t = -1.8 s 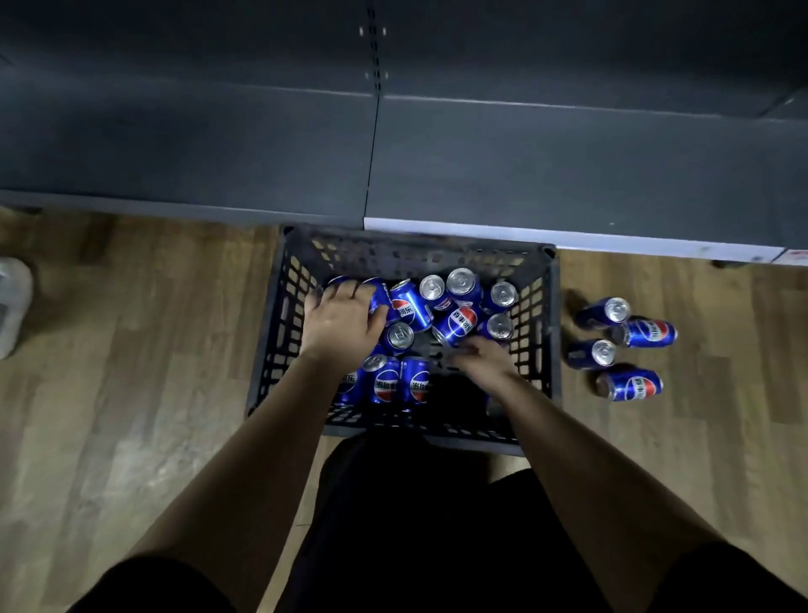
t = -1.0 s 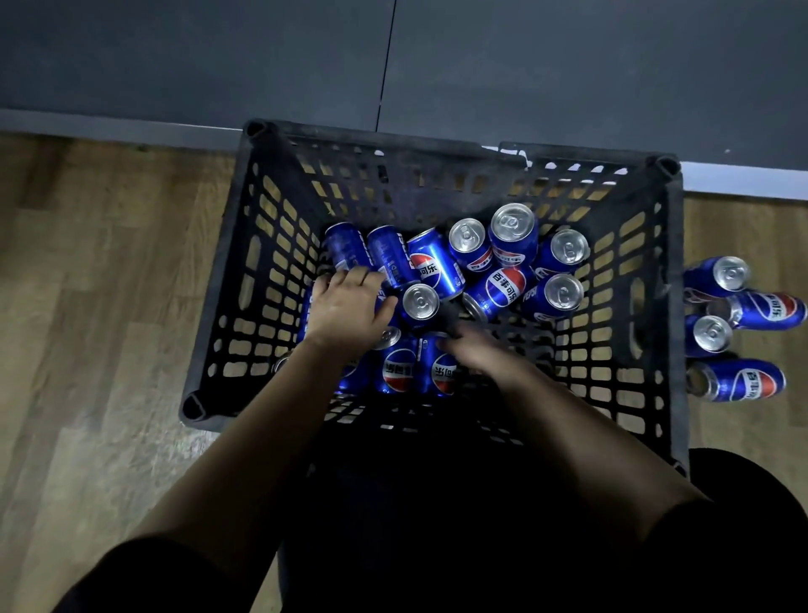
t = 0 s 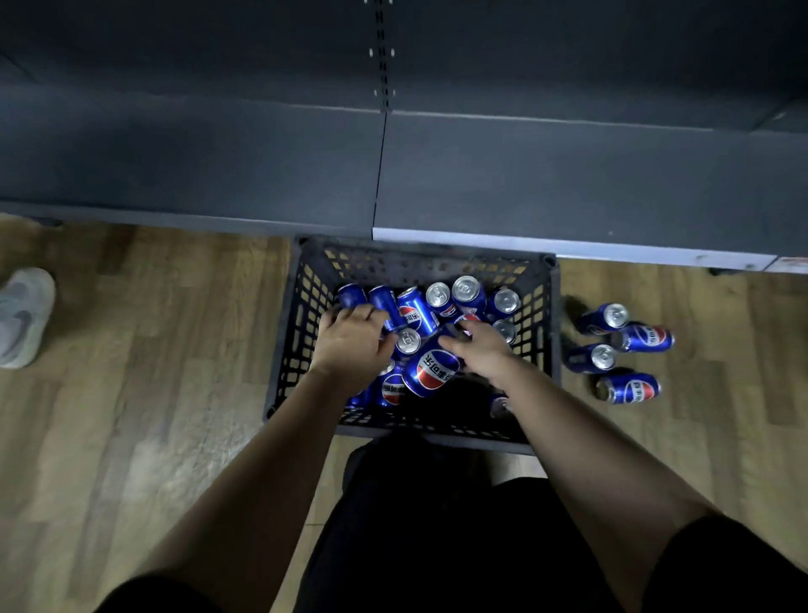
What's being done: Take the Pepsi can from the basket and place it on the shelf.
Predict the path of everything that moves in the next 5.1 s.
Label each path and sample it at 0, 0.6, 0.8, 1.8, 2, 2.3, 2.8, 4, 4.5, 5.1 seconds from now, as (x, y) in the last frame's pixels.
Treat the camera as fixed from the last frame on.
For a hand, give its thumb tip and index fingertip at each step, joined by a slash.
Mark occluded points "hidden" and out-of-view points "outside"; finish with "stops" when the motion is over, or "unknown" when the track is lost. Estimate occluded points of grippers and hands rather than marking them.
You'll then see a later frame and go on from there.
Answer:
blue Pepsi can: (432, 367) outside hidden hidden hidden hidden hidden hidden hidden hidden
left hand: (394, 329)/(384, 313) (532, 71)/outside unknown
right hand: (436, 339)/(446, 329) outside/(563, 40) unknown

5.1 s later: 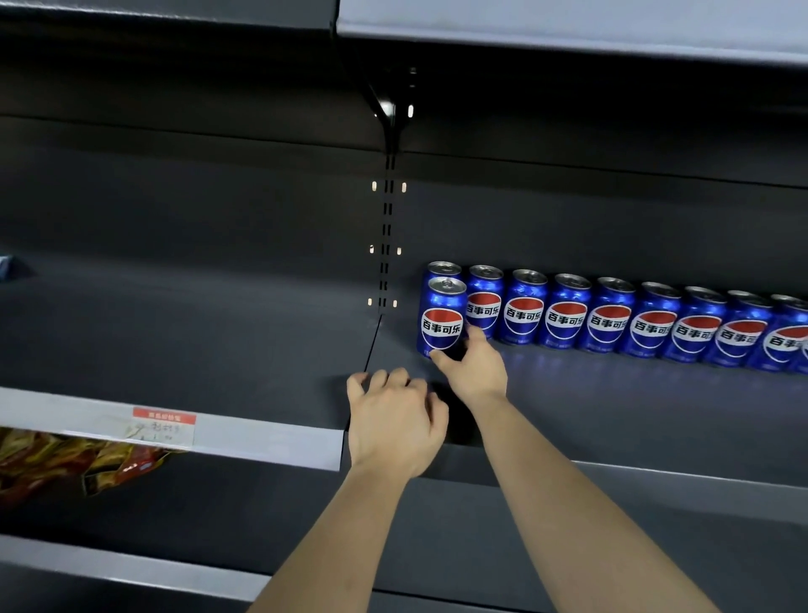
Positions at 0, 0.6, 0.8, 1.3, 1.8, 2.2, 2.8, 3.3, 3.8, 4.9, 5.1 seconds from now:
left hand: (432, 391)/(419, 406) (445, 406)/(434, 397) (448, 471)/(439, 441) outside outside outside outside outside outside outside outside
right hand: (434, 354)/(458, 329) (465, 398)/(476, 369) (484, 439)/(485, 420) outside outside outside outside outside outside outside outside

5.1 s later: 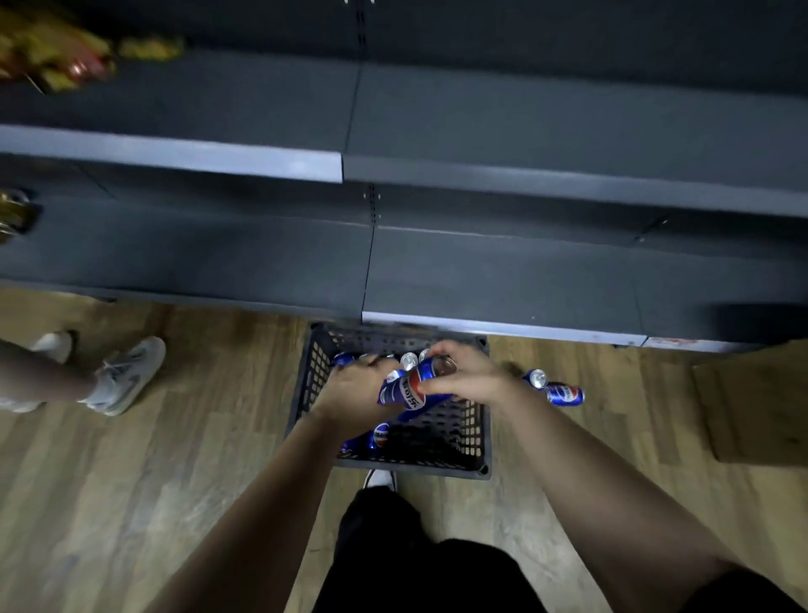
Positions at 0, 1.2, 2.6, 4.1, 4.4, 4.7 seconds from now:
blue Pepsi can: (414, 383) outside outside outside outside outside
left hand: (413, 402)/(398, 371) (534, 111)/(458, 43) outside outside outside outside
right hand: (418, 389)/(421, 360) (479, 84)/outside outside outside outside outside

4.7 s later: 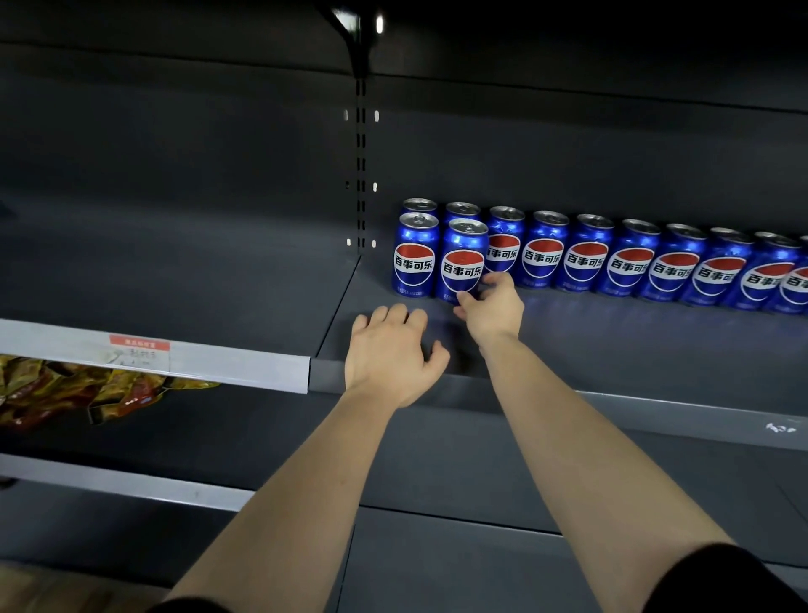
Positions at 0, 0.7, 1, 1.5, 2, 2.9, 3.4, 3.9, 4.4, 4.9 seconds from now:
left hand: (436, 341)/(419, 331) (436, 341)/(419, 331) (434, 341)/(420, 337) (409, 407)/(405, 386) outside/(342, 611) outside outside outside outside outside
right hand: (464, 296)/(483, 281) (454, 292)/(480, 274) (463, 307)/(487, 282) (500, 365)/(501, 359) outside outside outside outside outside outside

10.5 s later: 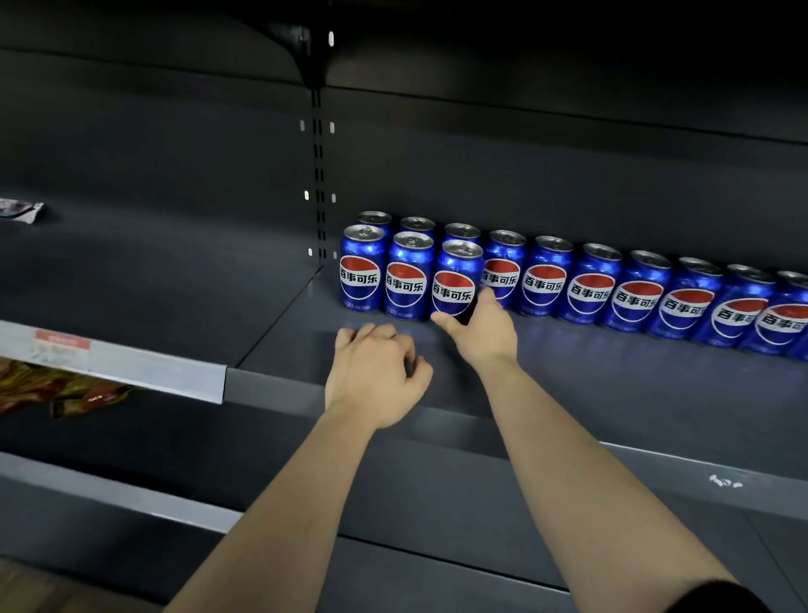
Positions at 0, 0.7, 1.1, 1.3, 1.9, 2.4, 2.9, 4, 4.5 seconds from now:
left hand: (423, 356)/(409, 364) (422, 363)/(414, 356) (318, 463)/(322, 412) (239, 576)/(253, 515) outside outside outside outside outside
right hand: (435, 313)/(471, 294) (451, 341)/(475, 317) (408, 429)/(422, 409) (351, 563)/(366, 543) outside outside outside outside outside

